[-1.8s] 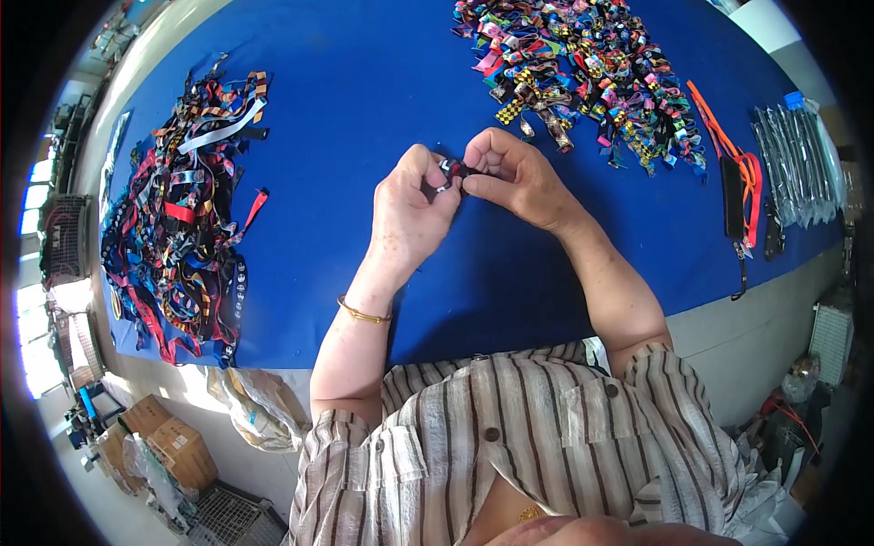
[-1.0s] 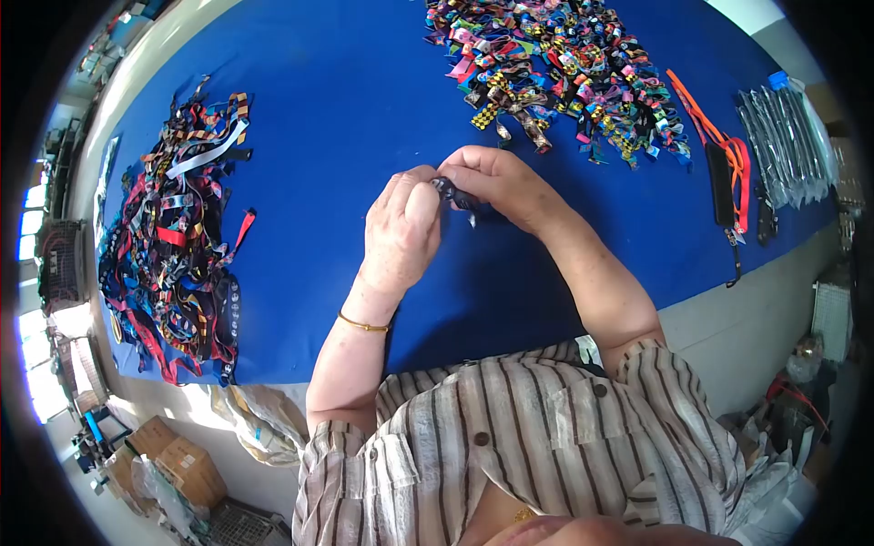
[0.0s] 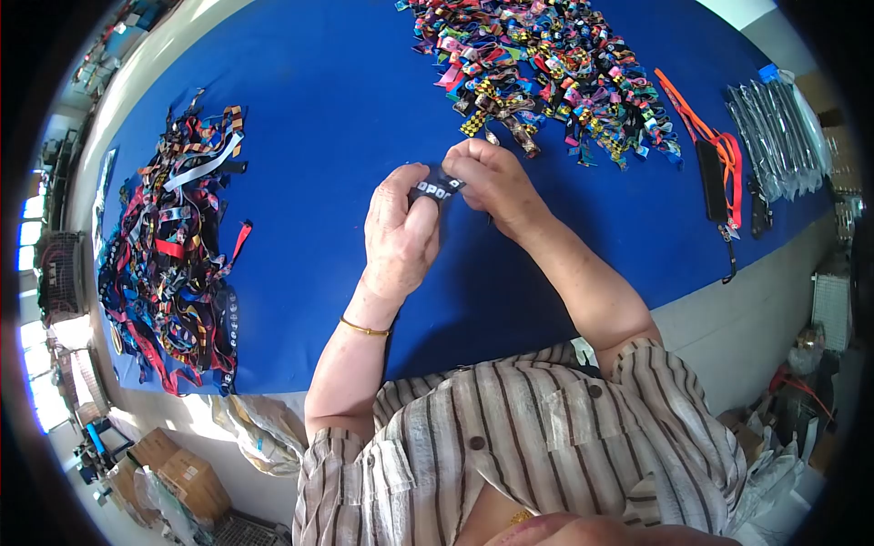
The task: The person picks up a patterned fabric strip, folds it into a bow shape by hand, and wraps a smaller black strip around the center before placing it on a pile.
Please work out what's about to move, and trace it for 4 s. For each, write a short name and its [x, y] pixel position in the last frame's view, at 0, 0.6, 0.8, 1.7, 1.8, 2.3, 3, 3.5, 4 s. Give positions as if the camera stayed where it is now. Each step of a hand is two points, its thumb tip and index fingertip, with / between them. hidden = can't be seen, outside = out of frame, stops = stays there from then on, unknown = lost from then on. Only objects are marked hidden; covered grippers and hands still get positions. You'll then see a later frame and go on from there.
black Deadpool-print fabric strip: [436, 188] [434, 164] [432, 170] [427, 189] [424, 191] [427, 195] [428, 194] [428, 190] [427, 182]
left hand: [432, 203]/[428, 205] [420, 194]/[430, 168] [405, 195]/[423, 166] [422, 191]/[421, 178] [418, 187]/[416, 175] [417, 192]/[418, 184] [422, 192]/[423, 184] [422, 189]/[419, 181] [396, 173]/[409, 172]
right hand: [447, 161]/[446, 172] [451, 151]/[458, 152] [453, 149]/[457, 152] [438, 164]/[438, 169] [441, 160]/[434, 161] [439, 180]/[431, 180] [441, 178]/[440, 176] [445, 167]/[444, 161] [436, 169]/[438, 175]

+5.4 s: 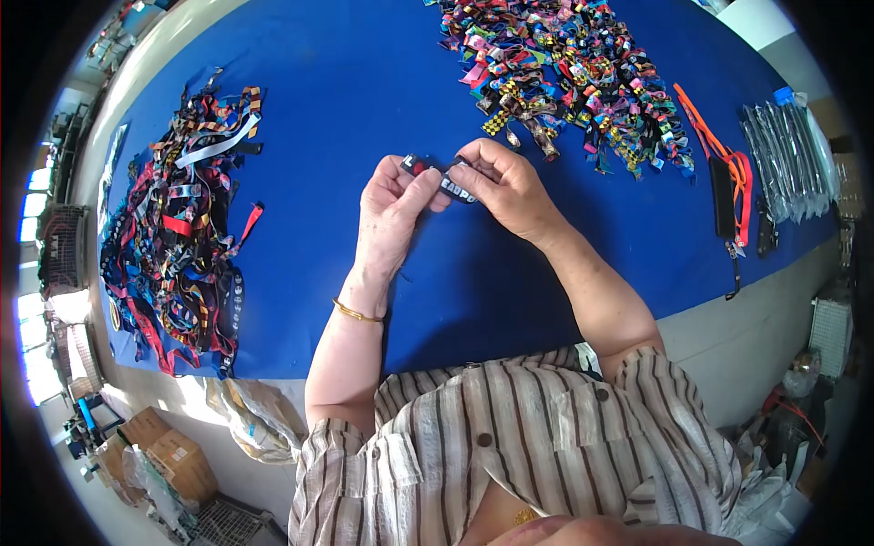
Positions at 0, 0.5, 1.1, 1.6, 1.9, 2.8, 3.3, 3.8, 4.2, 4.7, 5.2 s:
black Deadpool-print fabric strip: [442, 177] [440, 182] [438, 185] [457, 190] [460, 195] [446, 174] [452, 178] [453, 176] [452, 175] [452, 170] [445, 175]
left hand: [436, 172]/[424, 172] [441, 181]/[425, 174] [443, 176]/[444, 169] [447, 184]/[451, 190] [454, 190]/[456, 197] [429, 174]/[437, 184] [439, 176]/[447, 178] [431, 169]/[444, 173] [437, 173]/[446, 175] [420, 167]/[439, 161] [419, 169]/[426, 165]
right hand: [453, 173]/[455, 175] [460, 168]/[461, 176] [469, 155]/[449, 166] [462, 169]/[460, 174] [460, 177]/[467, 175] [480, 156]/[466, 138] [470, 167]/[455, 153] [471, 166]/[459, 168] [473, 160]/[452, 144] [480, 156]/[457, 144] [469, 167]/[454, 154]

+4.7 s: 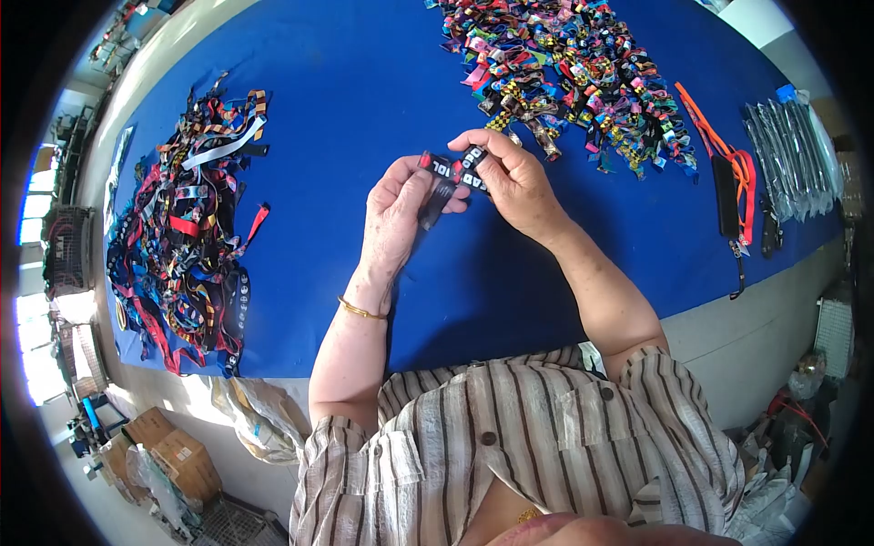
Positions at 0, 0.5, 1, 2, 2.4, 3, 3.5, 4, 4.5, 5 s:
black Deadpool-print fabric strip: [453, 171] [455, 173] [460, 172] [441, 160] [437, 163] [445, 167] [450, 167] [466, 170] [557, 189] [663, 209]
left hand: [423, 167]/[441, 161] [421, 169]/[429, 166] [415, 163]/[432, 168] [443, 180]/[444, 172] [444, 182]/[440, 189] [444, 186]/[439, 191] [446, 185]/[441, 186] [452, 190]/[449, 185] [483, 214]/[482, 209] [487, 217]/[487, 215]
right hand: [481, 156]/[459, 144] [471, 167]/[456, 154] [473, 164]/[458, 149] [469, 156]/[449, 163] [448, 180]/[449, 171] [455, 181]/[463, 176] [456, 185]/[459, 173] [472, 181]/[476, 171] [580, 193]/[580, 184] [678, 211]/[677, 203]

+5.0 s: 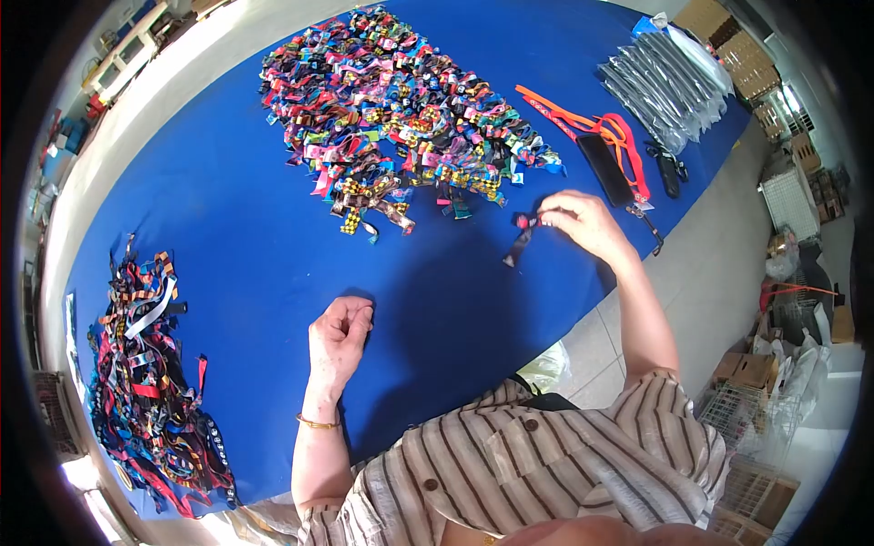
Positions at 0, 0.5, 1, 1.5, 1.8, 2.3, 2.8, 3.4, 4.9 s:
black Deadpool-print fabric strip: [523, 229] [536, 185] [531, 175] [533, 171] [533, 169] [528, 165] [535, 158] [544, 174] [544, 174]
left hand: [367, 311]/[368, 309] [365, 307]/[366, 308] [365, 307]/[366, 307] [365, 304]/[367, 305] [365, 305]/[366, 306] [366, 305]/[367, 305] [366, 308]/[366, 306] [359, 306]/[359, 304] [162, 350]/[162, 350]
right hand: [546, 218]/[544, 210] [554, 186]/[556, 179] [545, 171]/[547, 162] [548, 166]/[549, 160] [543, 163]/[544, 155] [537, 159]/[538, 151] [548, 161]/[552, 142] [394, 284]/[381, 277] [308, 366]/[299, 369]

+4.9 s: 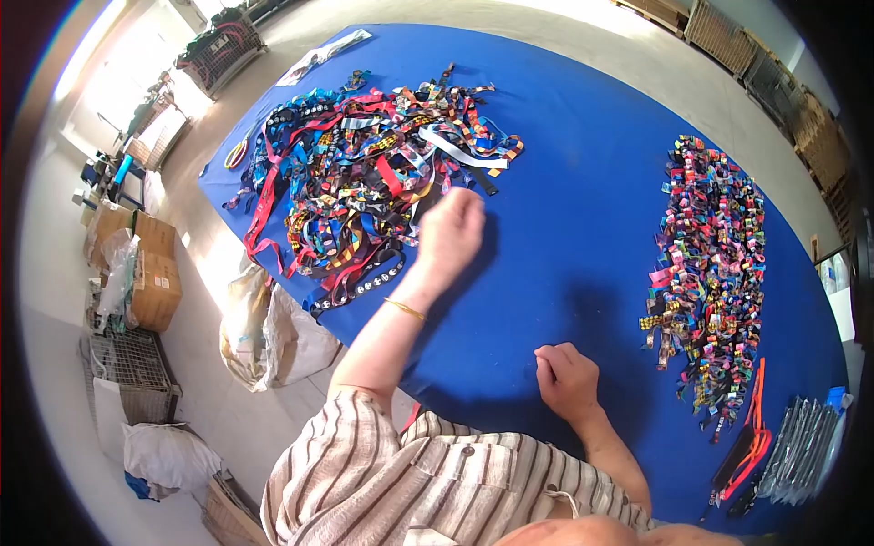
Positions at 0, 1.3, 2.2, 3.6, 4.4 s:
light blue cartoon-print fabric strip: [423, 190] [423, 190] [429, 158] [527, 309] [560, 353]
left hand: [476, 202]/[474, 201] [395, 192]/[383, 178] [431, 170]/[409, 177] [546, 387]/[553, 383] [476, 298]/[467, 300]
right hand: [545, 358]/[542, 354] [547, 354]/[544, 353] [547, 360]/[545, 354] [559, 381]/[553, 357] [642, 404]/[639, 416]

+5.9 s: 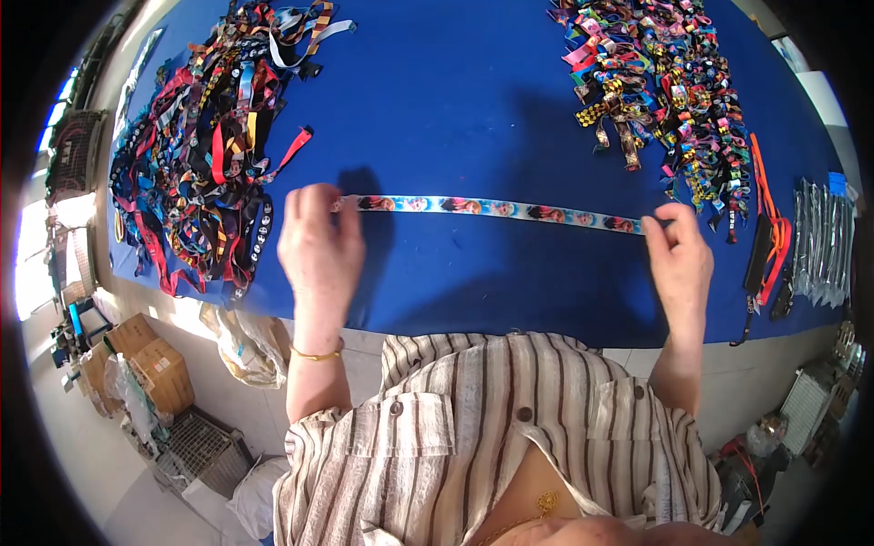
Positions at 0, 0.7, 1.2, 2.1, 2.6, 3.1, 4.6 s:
light blue cartoon-print fabric strip: [498, 209] [474, 206] [493, 211] [477, 213] [546, 186] [517, 170] [522, 177]
left hand: [349, 196]/[334, 191] [357, 200]/[354, 197] [348, 205]/[344, 199] [442, 226]/[442, 207] [523, 162]/[523, 159] [499, 162]/[507, 183] [511, 172]/[513, 172]
right hand: [649, 221]/[661, 220] [600, 216]/[606, 217] [645, 225]/[651, 227] [464, 218]/[462, 199] [541, 162]/[532, 170] [537, 160]/[506, 148] [521, 167]/[529, 172]

